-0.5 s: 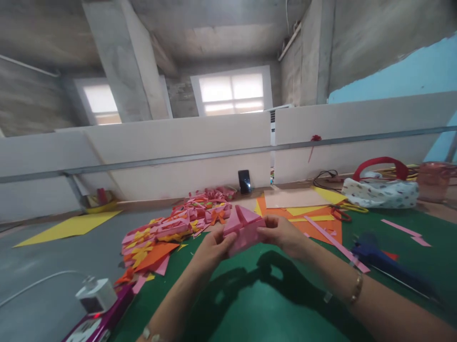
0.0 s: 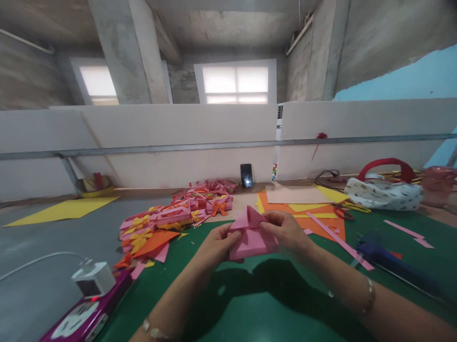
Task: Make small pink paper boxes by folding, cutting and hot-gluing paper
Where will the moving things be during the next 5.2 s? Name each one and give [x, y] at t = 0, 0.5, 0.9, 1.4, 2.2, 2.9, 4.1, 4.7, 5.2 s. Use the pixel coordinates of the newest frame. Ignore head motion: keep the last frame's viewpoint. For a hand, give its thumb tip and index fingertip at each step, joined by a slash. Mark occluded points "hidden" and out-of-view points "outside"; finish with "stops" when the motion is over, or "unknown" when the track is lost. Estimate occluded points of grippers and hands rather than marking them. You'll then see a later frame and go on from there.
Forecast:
folded pink paper box: [251, 236] [252, 239] [252, 238] [256, 251] [258, 263] [257, 240] stops
left hand: [248, 231]/[249, 231] [243, 231]/[247, 226] [247, 238]/[247, 224] [249, 234]/[252, 240] [251, 243]/[243, 242] [248, 241]/[252, 238] [243, 223]/[252, 236] stops
right hand: [258, 225]/[253, 224] [259, 229]/[249, 221] [258, 228]/[248, 223] [257, 236]/[253, 239] [258, 246]/[255, 245] [258, 236]/[249, 235] [260, 234]/[247, 228] [259, 234]/[242, 231] [258, 236]/[243, 231]

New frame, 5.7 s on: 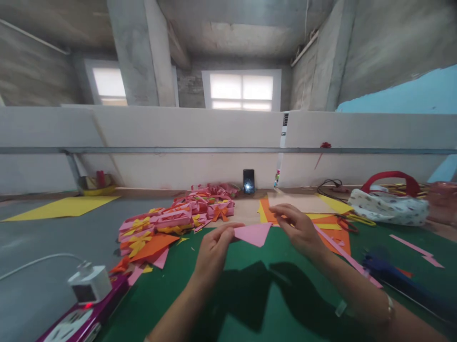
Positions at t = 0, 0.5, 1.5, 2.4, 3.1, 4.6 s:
folded pink paper box: [253, 234] [250, 236] [255, 242] [260, 249] [259, 242] [260, 252]
left hand: [236, 229]/[244, 227] [235, 231]/[244, 225] [251, 235]/[254, 234] [256, 242]/[256, 241] [254, 241]/[250, 227] [250, 240]/[250, 229]
right hand: [279, 219]/[267, 212] [270, 225]/[265, 225] [268, 234]/[264, 238] [263, 241]/[266, 246] [270, 228]/[270, 238] [267, 238]/[256, 233]

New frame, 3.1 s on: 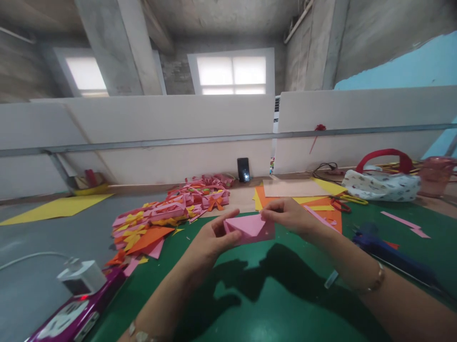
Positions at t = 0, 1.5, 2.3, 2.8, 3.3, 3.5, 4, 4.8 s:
folded pink paper box: [250, 228] [251, 237] [250, 243] [241, 260] [249, 279] [249, 282] [244, 282] [244, 274]
left hand: [242, 227]/[241, 214] [240, 226]/[241, 216] [249, 243]/[248, 224] [241, 227]/[237, 225] [246, 238]/[244, 235] [244, 240]/[246, 233] [241, 242]/[245, 238] [247, 237]/[245, 229]
right hand: [261, 214]/[261, 223] [257, 224]/[246, 219] [260, 222]/[247, 210] [250, 236]/[243, 230] [254, 235]/[253, 237] [252, 238]/[254, 238] [256, 240]/[253, 240] [249, 234]/[252, 243]

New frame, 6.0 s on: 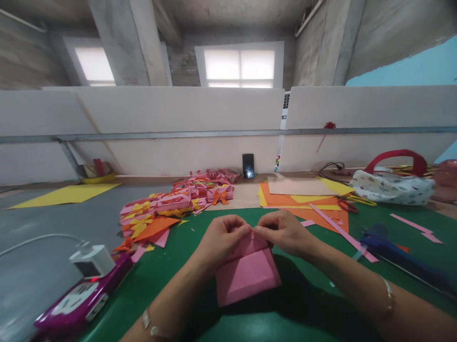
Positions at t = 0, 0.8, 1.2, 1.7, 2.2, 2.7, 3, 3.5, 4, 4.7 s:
folded pink paper box: [248, 269] [262, 256] [267, 266] [271, 268] [264, 254] [264, 249] [255, 226] [254, 224] [250, 217] [243, 219]
left hand: [255, 228]/[251, 234] [256, 228]/[256, 237] [257, 226]/[254, 243] [251, 229]/[248, 240] [251, 222]/[242, 240] [254, 225]/[253, 236] [240, 210]/[239, 220] [248, 218]/[248, 217] [250, 230]/[247, 208] [245, 228]/[245, 207]
right hand: [256, 231]/[262, 243] [257, 225]/[251, 222] [262, 229]/[249, 227] [268, 232]/[252, 234] [256, 221]/[257, 226] [259, 220]/[258, 224] [268, 206]/[266, 220] [265, 211]/[267, 221] [263, 214]/[255, 212] [256, 232]/[249, 214]

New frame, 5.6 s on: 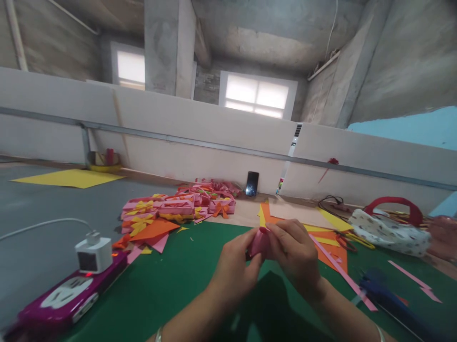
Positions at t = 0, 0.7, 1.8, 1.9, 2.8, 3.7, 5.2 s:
folded pink paper box: [261, 243] [263, 253] [258, 250] [257, 243] [253, 243] [257, 229] [252, 237]
left hand: [263, 254]/[269, 235] [261, 244]/[268, 246] [256, 241]/[257, 236] [260, 246]/[259, 239] [259, 233]/[261, 233] [254, 234]/[250, 224] [260, 239]/[257, 231]
right hand: [271, 234]/[265, 226] [266, 241]/[262, 246] [266, 243]/[257, 243] [266, 245]/[257, 244] [264, 248]/[254, 243] [270, 232]/[269, 228] [257, 250]/[254, 227]

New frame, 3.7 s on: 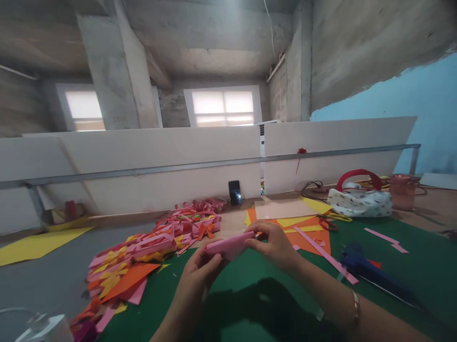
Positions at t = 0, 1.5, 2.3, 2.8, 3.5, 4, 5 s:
folded pink paper box: [230, 245] [225, 256] [224, 256] [224, 255] [221, 256] [221, 255] [225, 260]
left hand: [225, 252]/[223, 241] [233, 255]/[231, 246] [233, 258]/[232, 245] [233, 258]/[232, 245] [232, 254]/[234, 246] [233, 256]/[235, 242] [228, 253]/[231, 252]
right hand: [245, 243]/[243, 239] [232, 267]/[224, 245] [231, 268]/[224, 243] [233, 265]/[224, 243] [238, 261]/[223, 241] [237, 261]/[223, 241] [232, 269]/[223, 242]

